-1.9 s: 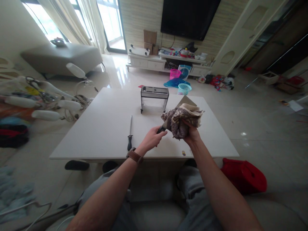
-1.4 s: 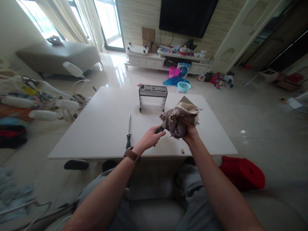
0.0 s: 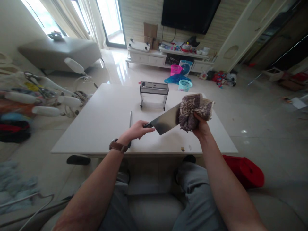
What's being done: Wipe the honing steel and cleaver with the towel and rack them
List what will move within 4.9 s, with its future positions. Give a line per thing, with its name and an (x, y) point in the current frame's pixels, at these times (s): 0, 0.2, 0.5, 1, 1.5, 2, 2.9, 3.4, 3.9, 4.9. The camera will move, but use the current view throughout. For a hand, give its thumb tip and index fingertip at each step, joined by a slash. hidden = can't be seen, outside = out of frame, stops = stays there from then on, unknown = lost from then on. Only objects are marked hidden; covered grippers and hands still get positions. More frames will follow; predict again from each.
steel cleaver with black handle: (169, 119) (167, 107) (172, 103) (175, 103) (176, 105) (173, 105) (171, 107) (174, 108) (173, 112) (175, 111)
brown patterned towel: (194, 110) (186, 113) (173, 118) (172, 118) (173, 119) (182, 114) (184, 114) (171, 118) (185, 113) (173, 119)
left hand: (156, 130)/(150, 133) (159, 129)/(153, 129) (164, 131)/(162, 129) (164, 131)/(164, 128) (166, 133)/(166, 130) (163, 130)/(159, 130) (163, 132)/(159, 131) (165, 134)/(164, 130) (165, 135)/(161, 133) (163, 133)/(160, 132)
right hand: (191, 113)/(192, 110) (186, 115)/(185, 113) (171, 120)/(172, 117) (171, 120)/(172, 117) (170, 122)/(172, 118) (178, 117)/(182, 112) (180, 116)/(182, 113) (167, 123)/(171, 118) (182, 116)/(184, 113) (169, 123)/(172, 119)

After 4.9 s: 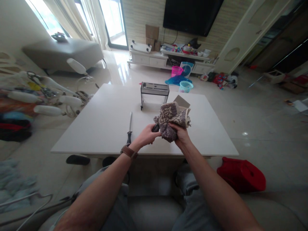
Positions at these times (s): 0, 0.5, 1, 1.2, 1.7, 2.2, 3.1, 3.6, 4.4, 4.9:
steel cleaver with black handle: (174, 112) (173, 125) (176, 117) (160, 99) (164, 95) (177, 107) (166, 104) (148, 94) (145, 97) (131, 95)
brown patterned towel: (172, 120) (191, 114) (208, 110) (208, 108) (193, 115) (187, 116) (179, 117) (166, 124) (159, 128) (159, 126)
left hand: (162, 134)/(159, 133) (162, 137)/(157, 138) (160, 125)/(159, 138) (150, 115)/(153, 125) (158, 121)/(154, 129) (164, 132)/(164, 130) (162, 136)/(162, 135) (160, 123)/(154, 125) (162, 124)/(157, 123) (155, 120)/(150, 121)
right hand: (168, 123)/(171, 120) (188, 116)/(189, 113) (205, 111)/(204, 109) (227, 114)/(213, 105) (199, 118)/(190, 112) unknown

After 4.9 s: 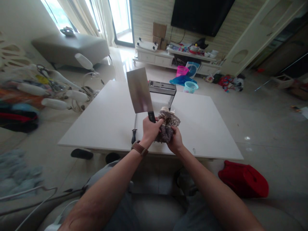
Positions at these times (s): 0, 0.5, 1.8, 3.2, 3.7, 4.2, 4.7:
steel cleaver with black handle: (141, 93) (155, 96) (172, 97) (174, 113) (175, 117) (183, 117) (180, 120)
brown patterned towel: (167, 125) (168, 126) (178, 123) (181, 119) (180, 121) (181, 121) (198, 115)
left hand: (163, 119)/(158, 120) (169, 119)/(166, 123) (179, 137)/(177, 131) (171, 143)/(170, 141) (175, 144)/(171, 140) (167, 142)/(171, 141) (170, 142)/(169, 143)
right hand: (169, 125)/(164, 124) (170, 127)/(167, 124) (190, 118)/(181, 116) (187, 116)/(183, 114) (183, 126)/(182, 118) (176, 123)/(178, 120) (193, 115)/(194, 113)

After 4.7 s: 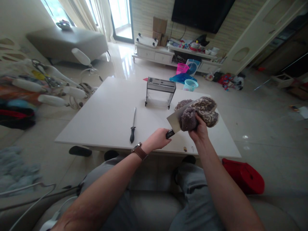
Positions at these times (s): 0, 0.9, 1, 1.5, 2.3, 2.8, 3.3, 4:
steel cleaver with black handle: (180, 118) (183, 114) (183, 114) (184, 113) (184, 114) (184, 114) (183, 114) (177, 122)
brown patterned towel: (197, 113) (178, 118) (178, 118) (178, 118) (178, 118) (178, 119) (178, 119) (204, 114)
left hand: (169, 140)/(168, 141) (170, 140)/(171, 138) (170, 141)/(170, 139) (171, 141)/(169, 140) (171, 141)/(169, 140) (170, 141)/(169, 140) (170, 141)/(169, 140) (158, 140)/(158, 141)
right hand: (193, 113)/(194, 111) (172, 123)/(176, 119) (172, 123)/(176, 119) (172, 123)/(176, 119) (172, 123)/(175, 119) (172, 122)/(176, 119) (173, 123)/(176, 119) (198, 117)/(199, 114)

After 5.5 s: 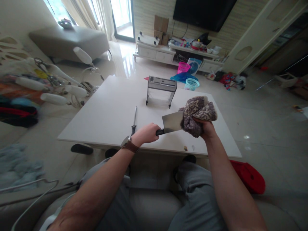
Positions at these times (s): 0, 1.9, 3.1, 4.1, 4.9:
steel cleaver with black handle: (175, 122) (179, 105) (185, 107) stops
brown patterned towel: (198, 115) (188, 111) (180, 115) stops
left hand: (155, 136)/(157, 138) (169, 132)/(171, 133) (169, 133)/(171, 133) stops
right hand: (192, 118)/(194, 114) (181, 116)/(180, 118) (174, 118)/(177, 117) stops

